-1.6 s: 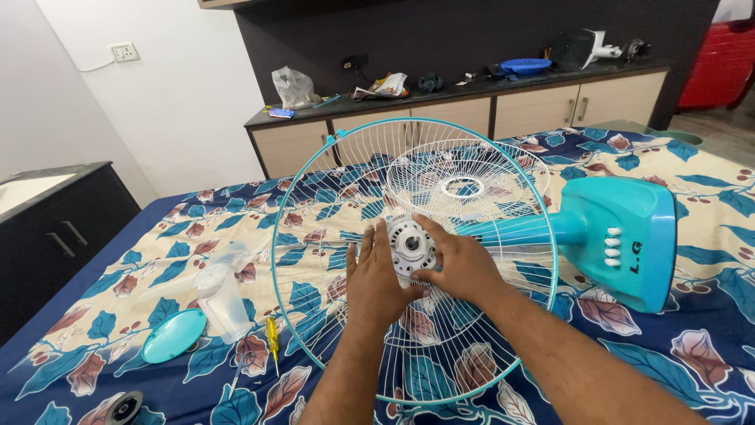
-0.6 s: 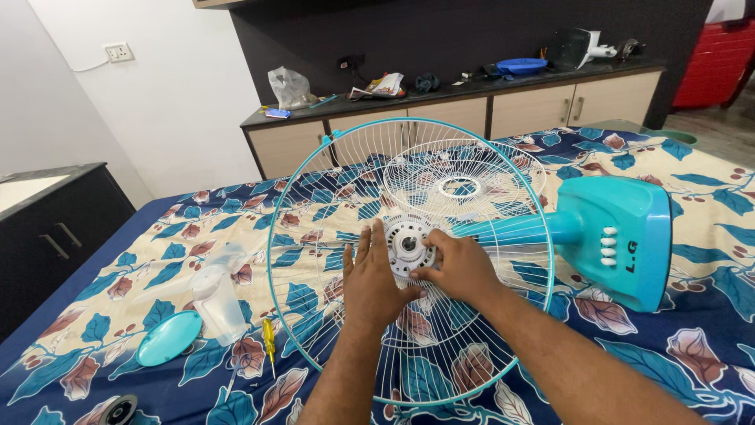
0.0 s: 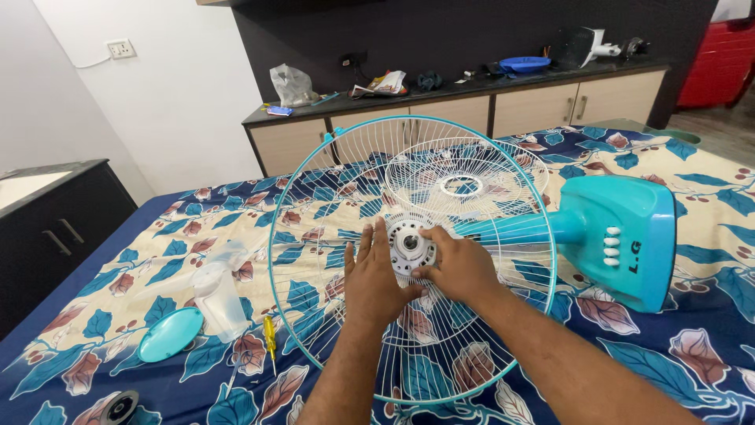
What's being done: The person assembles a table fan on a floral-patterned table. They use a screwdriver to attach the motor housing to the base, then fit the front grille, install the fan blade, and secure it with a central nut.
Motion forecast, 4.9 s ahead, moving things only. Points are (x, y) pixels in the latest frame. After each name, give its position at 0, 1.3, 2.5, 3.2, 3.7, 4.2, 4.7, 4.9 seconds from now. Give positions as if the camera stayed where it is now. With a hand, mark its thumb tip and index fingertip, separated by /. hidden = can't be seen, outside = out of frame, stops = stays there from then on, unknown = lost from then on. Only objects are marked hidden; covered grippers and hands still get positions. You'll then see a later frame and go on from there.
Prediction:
teal-rimmed wire fan grille: (413, 256) (414, 256) (415, 256) (414, 252) (413, 246) (421, 230) (418, 237) (417, 237)
teal table fan body: (613, 238) (613, 238) (613, 238) (613, 236) (608, 228) (601, 199) (606, 216) (605, 215)
white grille lock nut: (410, 243) (410, 242) (412, 242) (412, 237) (412, 228) (417, 212) (417, 221) (416, 222)
left hand: (425, 294)/(376, 221) (300, 297)/(292, 283) (301, 313)/(328, 285) (313, 319)/(327, 283) (303, 302)/(325, 273) (362, 317)/(341, 277) (333, 311)/(321, 270) (325, 304)/(321, 271)
right hand: (410, 275)/(422, 233) (409, 263)/(402, 227) (412, 273)/(434, 248) (399, 254)/(407, 224) (412, 254)/(419, 207) (425, 225)/(422, 203) (428, 241)/(418, 211) (416, 245)/(409, 208)

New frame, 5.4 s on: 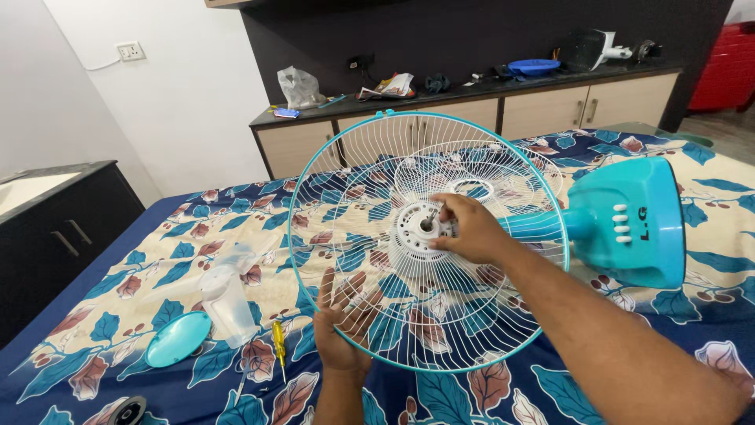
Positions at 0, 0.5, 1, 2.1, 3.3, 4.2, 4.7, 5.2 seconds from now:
teal table fan body: (623, 223) (626, 227) (630, 234) (631, 240) (634, 248) stops
white grille lock nut: (426, 226) (428, 227) (429, 231) (427, 236) (422, 245) stops
left hand: (327, 301)/(329, 271) (331, 308)/(330, 272) (335, 317)/(332, 277) (335, 322)/(333, 282) (421, 293)/(407, 240) (428, 336)/(385, 250) (428, 334)/(383, 250) (421, 345)/(386, 253)
right hand: (429, 248)/(435, 208) (419, 249)/(446, 234) (446, 252)/(432, 209) (408, 254)/(444, 248) (409, 259)/(439, 249) (428, 268)/(429, 235) (401, 263)/(434, 252) (435, 259)/(408, 229)

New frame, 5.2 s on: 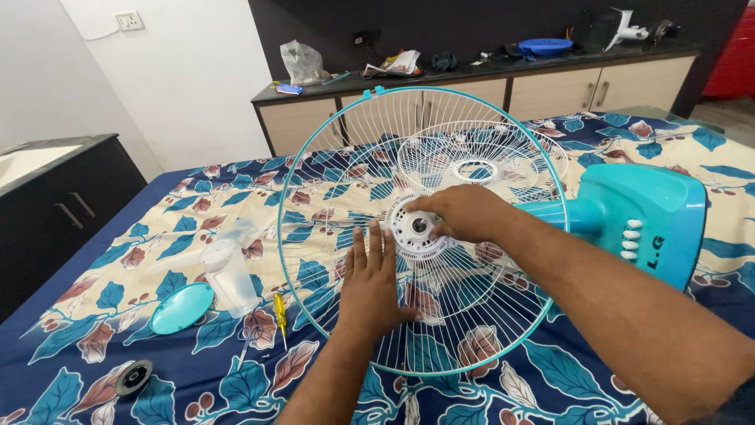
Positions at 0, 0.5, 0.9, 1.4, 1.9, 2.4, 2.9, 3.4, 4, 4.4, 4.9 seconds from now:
right hand: (434, 239)/(407, 208) (436, 242)/(408, 210) (428, 244)/(409, 209) (409, 242)/(417, 209) (405, 240)/(432, 231) (422, 254)/(437, 252) (547, 247)/(528, 246) (547, 248)/(533, 246) (484, 272)/(497, 262) (279, 386)/(281, 355) (227, 331)/(238, 299)

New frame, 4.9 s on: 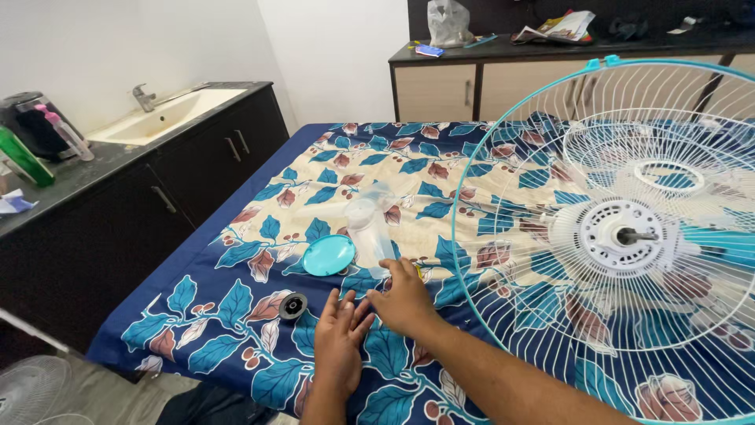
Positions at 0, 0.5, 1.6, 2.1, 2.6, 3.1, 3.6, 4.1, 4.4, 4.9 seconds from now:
translucent three-blade fan propeller: (365, 218) (365, 222) (322, 267) (671, 271) (677, 218) (660, 235) (654, 240) stops
left hand: (345, 306)/(338, 292) (346, 307)/(341, 291) (243, 321)/(251, 287) (501, 276)/(501, 246) (538, 261)/(506, 206) (521, 298)/(497, 254) (481, 309)/(444, 286) (452, 299)/(428, 283) (494, 311)/(441, 272) (501, 317)/(440, 270)
right hand: (370, 295)/(382, 266) (384, 281)/(392, 269) (502, 317)/(489, 298) (677, 361)/outside (722, 313)/(720, 231) (693, 321)/(691, 249) (639, 326)/(677, 257) (603, 388)/(619, 361) (686, 353)/(745, 316) outside

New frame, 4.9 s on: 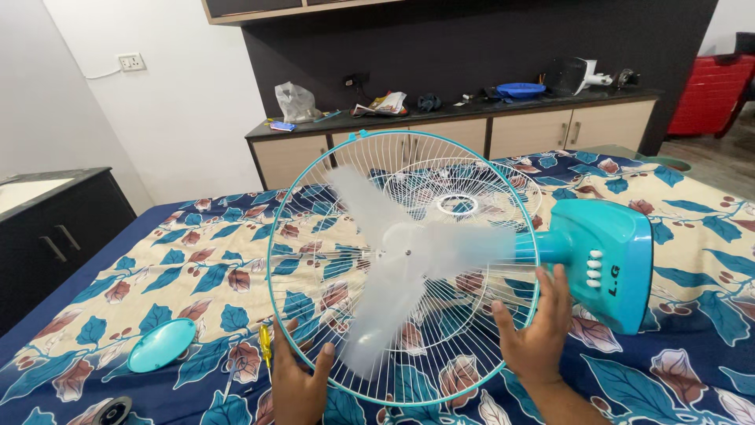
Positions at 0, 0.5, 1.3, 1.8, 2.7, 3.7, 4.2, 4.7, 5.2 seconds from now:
black round blade nut: (112, 413) (112, 413) (112, 413) (112, 413) (112, 413) (112, 413) (112, 413) (112, 413) (137, 398)
left hand: (329, 344)/(275, 317) (331, 340)/(289, 317) (244, 347)/(292, 308) (255, 342)/(289, 307) (256, 341)/(287, 306) (173, 370)/(159, 357) (237, 394)/(220, 381) (202, 389)/(176, 375) (151, 392)/(130, 376)
right hand: (496, 303)/(540, 271) (517, 297)/(546, 268) (561, 279)/(501, 274) (550, 277)/(494, 275) (554, 277)/(499, 275) (356, 417)/(358, 370) outside/(254, 411) outside/(265, 388) outside/(266, 382)

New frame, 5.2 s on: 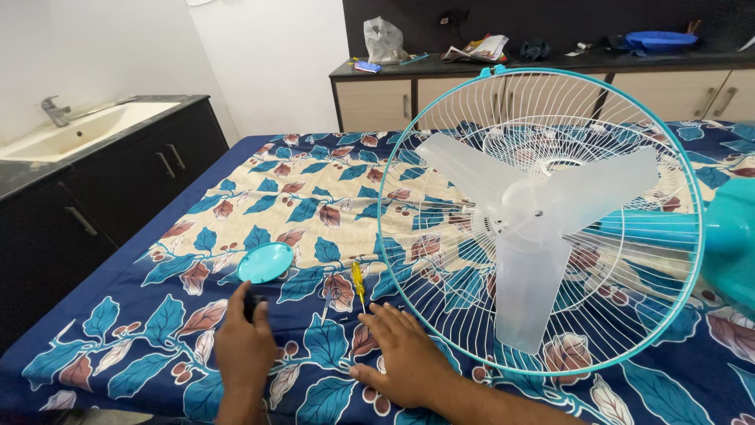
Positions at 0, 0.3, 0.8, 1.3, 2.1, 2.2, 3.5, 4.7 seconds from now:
black round blade nut: (251, 306) (369, 318) (516, 300) (568, 301) (598, 301) (596, 299) (547, 333) (568, 262)
left hand: (263, 304)/(246, 286) (370, 323)/(369, 310) (462, 285)/(455, 278) (512, 309)/(500, 288) (503, 315)/(497, 300) (504, 316)/(498, 303) (536, 352)/(530, 318) (504, 318)/(496, 287)
right hand: (356, 374)/(364, 316) (370, 352)/(379, 301) (504, 324)/(522, 280) (553, 321)/(579, 288) (611, 304)/(595, 288) (582, 309)/(598, 287) (535, 356)/(580, 322) (563, 284)/(573, 254)

